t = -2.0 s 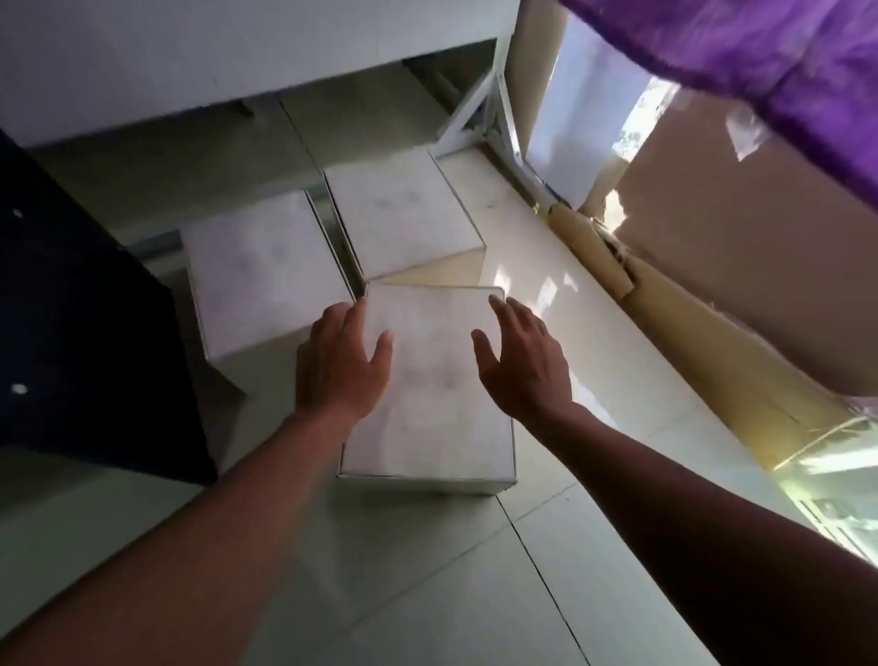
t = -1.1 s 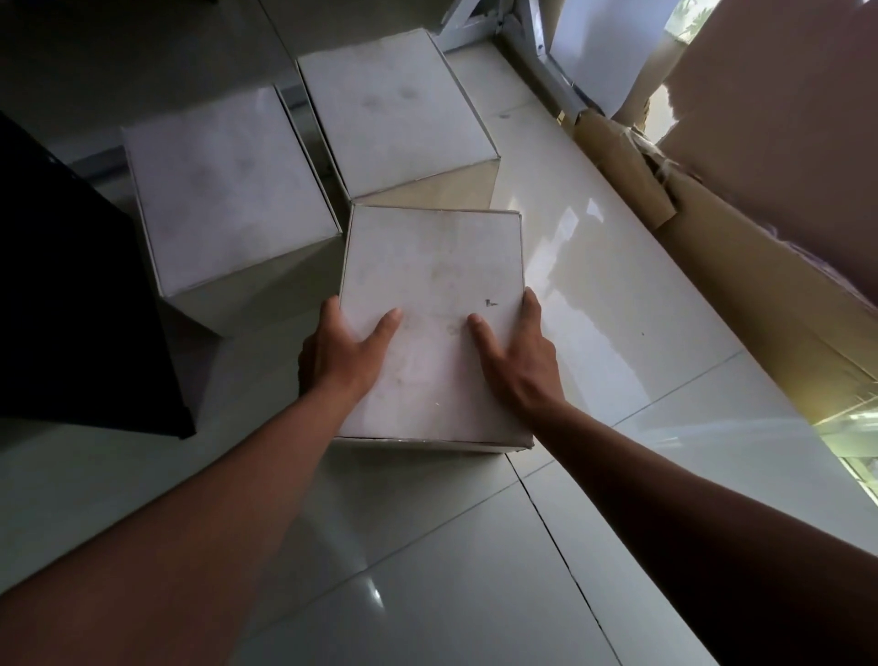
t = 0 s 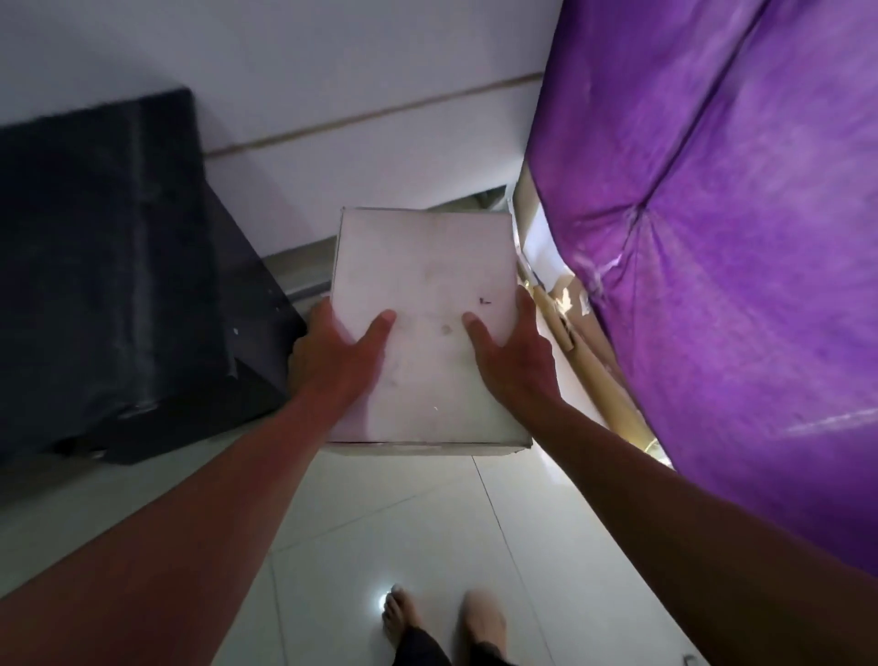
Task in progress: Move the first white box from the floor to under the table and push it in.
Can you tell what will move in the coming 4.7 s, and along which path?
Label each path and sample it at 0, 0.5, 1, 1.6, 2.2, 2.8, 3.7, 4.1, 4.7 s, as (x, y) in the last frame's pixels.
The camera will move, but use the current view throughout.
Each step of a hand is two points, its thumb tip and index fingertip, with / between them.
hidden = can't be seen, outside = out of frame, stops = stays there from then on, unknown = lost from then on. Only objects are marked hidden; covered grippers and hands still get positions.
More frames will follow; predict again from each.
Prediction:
white box with small black mark: (425, 327) (152, 277) outside outside outside outside outside outside outside
left hand: (386, 308)/(345, 307) (2, 247)/outside unknown
right hand: (472, 312)/(518, 284) (207, 214)/(324, 152) outside outside outside outside outside outside outside

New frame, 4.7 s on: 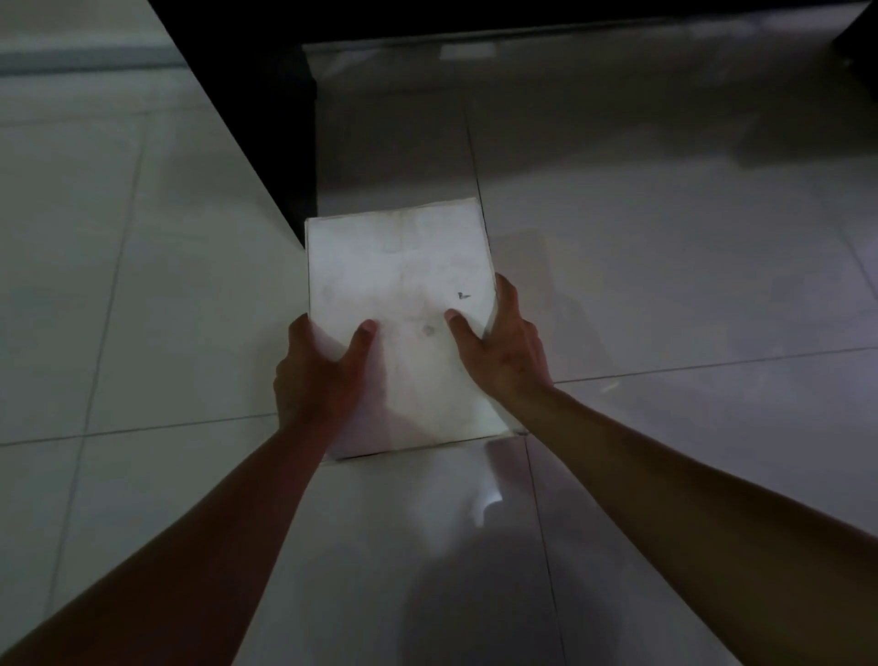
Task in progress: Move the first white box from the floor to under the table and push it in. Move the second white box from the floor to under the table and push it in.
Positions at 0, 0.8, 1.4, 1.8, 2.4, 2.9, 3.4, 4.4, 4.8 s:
white box with small black mark: (407, 327) (406, 314) (380, 210) (375, 161) (371, 129) (369, 122) (369, 122) hidden hidden
left hand: (368, 320)/(319, 327) (395, 438)/(364, 341) (362, 293)/(346, 236) (346, 234)/(336, 185) (343, 206)/(333, 157) (350, 184)/(337, 144) outside unknown
right hand: (453, 309)/(496, 274) (422, 426)/(427, 350) (393, 290)/(391, 228) (379, 233)/(378, 173) (376, 202)/(372, 140) (393, 181)/(396, 133) outside unknown

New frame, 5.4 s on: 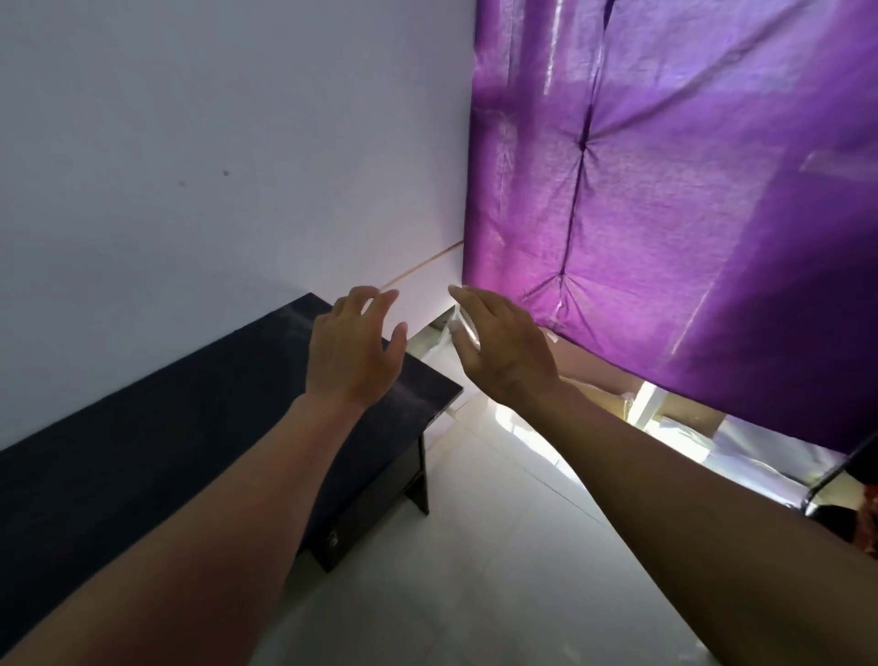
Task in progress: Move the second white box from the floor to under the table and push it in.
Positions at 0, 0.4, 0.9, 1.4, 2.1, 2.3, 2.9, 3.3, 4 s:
white box with two round smudges: hidden (452, 382) (452, 382) (452, 382) (452, 382) (452, 383) (448, 386) (459, 370) (471, 290)
left hand: (402, 324)/(389, 295) (475, 267)/(461, 253) (496, 256)/(478, 255) (472, 284)/(460, 284) (446, 365)/(434, 363) (443, 380)/(427, 381) (449, 385)/(429, 389) (456, 370)/(440, 372) (469, 285)/(449, 289)
right hand: (455, 324)/(455, 291) (507, 269)/(505, 250) (519, 251)/(511, 242) (490, 276)/(485, 269) (463, 355)/(462, 347) (461, 367)/(464, 357) (460, 377)/(462, 367) (470, 361)/(474, 351) (489, 275)/(492, 266)

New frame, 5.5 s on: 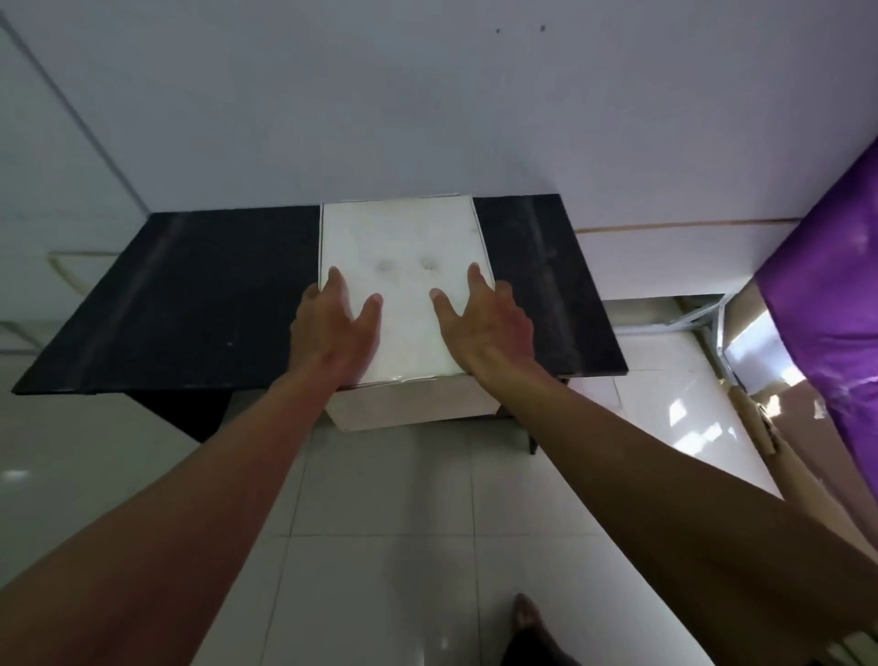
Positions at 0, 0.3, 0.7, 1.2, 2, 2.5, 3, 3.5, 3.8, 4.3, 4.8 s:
white box with two round smudges: (405, 294) (324, 301) (245, 329) (175, 421) (221, 497) (282, 483) (299, 494) (298, 496) (301, 495) (310, 460) (316, 426)
left hand: (375, 293)/(345, 298) (290, 302)/(261, 299) (209, 336)/(191, 323) (127, 433)/(119, 412) (186, 509)/(171, 482) (259, 494)/(247, 474) (280, 503)/(270, 488) (280, 517)/(278, 496) (279, 546)/(280, 512) (292, 503)/(292, 480) (298, 463)/(296, 444)
right hand: (438, 285)/(477, 257) (348, 294)/(389, 268) (259, 329)/(309, 305) (174, 431)/(232, 405) (225, 504)/(267, 481) (285, 492)/(310, 475) (301, 502)/(322, 487) (292, 519)/(304, 501) (293, 546)/(302, 516) (307, 502)/(310, 479) (311, 462)/(313, 442)

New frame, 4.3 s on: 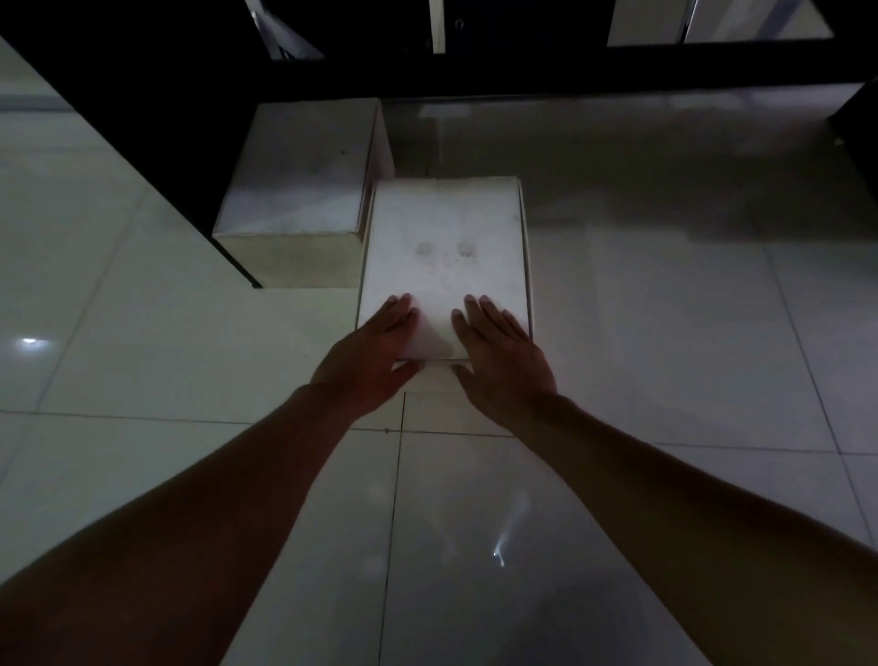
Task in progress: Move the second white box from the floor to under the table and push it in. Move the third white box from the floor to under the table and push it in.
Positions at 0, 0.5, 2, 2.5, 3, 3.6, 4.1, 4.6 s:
white box with two round smudges: (444, 269) (443, 203) (456, 183) (456, 183) (456, 183) (456, 183) (456, 183) hidden
left hand: (417, 362)/(412, 307) (414, 277)/(408, 232) (412, 207)/(410, 164) outside unknown
right hand: (456, 361)/(459, 307) (448, 275)/(452, 225) (436, 211)/(447, 170) outside unknown

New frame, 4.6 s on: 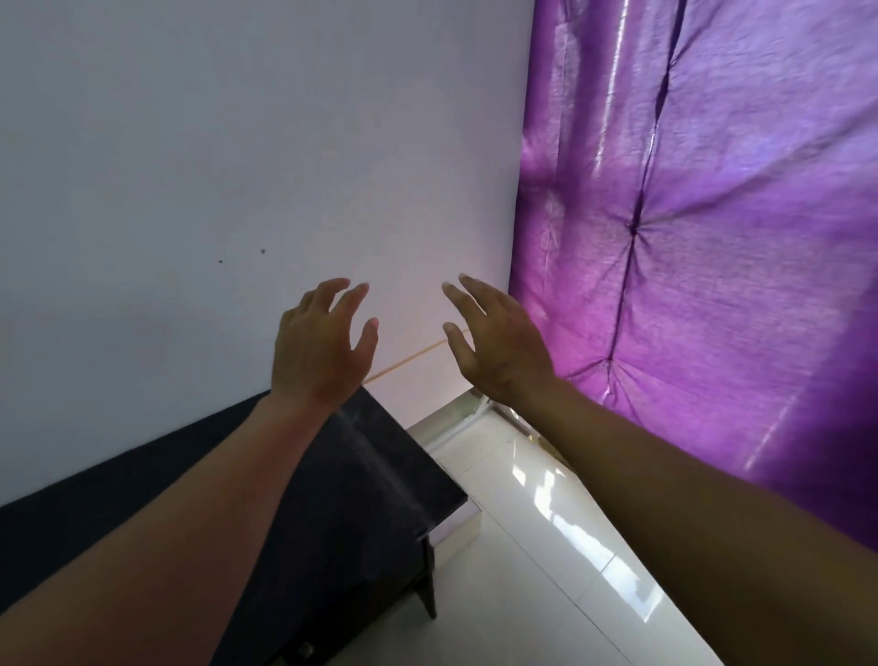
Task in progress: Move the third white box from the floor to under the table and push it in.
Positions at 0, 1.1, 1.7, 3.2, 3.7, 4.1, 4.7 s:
white box with faint gray stains: (454, 529) (454, 529) (454, 529) (445, 508) (478, 481) (485, 419) (464, 340)
left hand: (371, 322)/(357, 290) (485, 353)/(466, 349) (459, 447)/(443, 445) (444, 510)/(416, 518) (476, 481)/(453, 487) (481, 420)/(456, 425) (450, 338)/(416, 346)
right hand: (450, 325)/(452, 287) (513, 346)/(507, 331) (475, 440)/(471, 427) (457, 501)/(464, 481) (492, 472)/(500, 454) (502, 411)/(510, 394) (479, 328)/(489, 310)

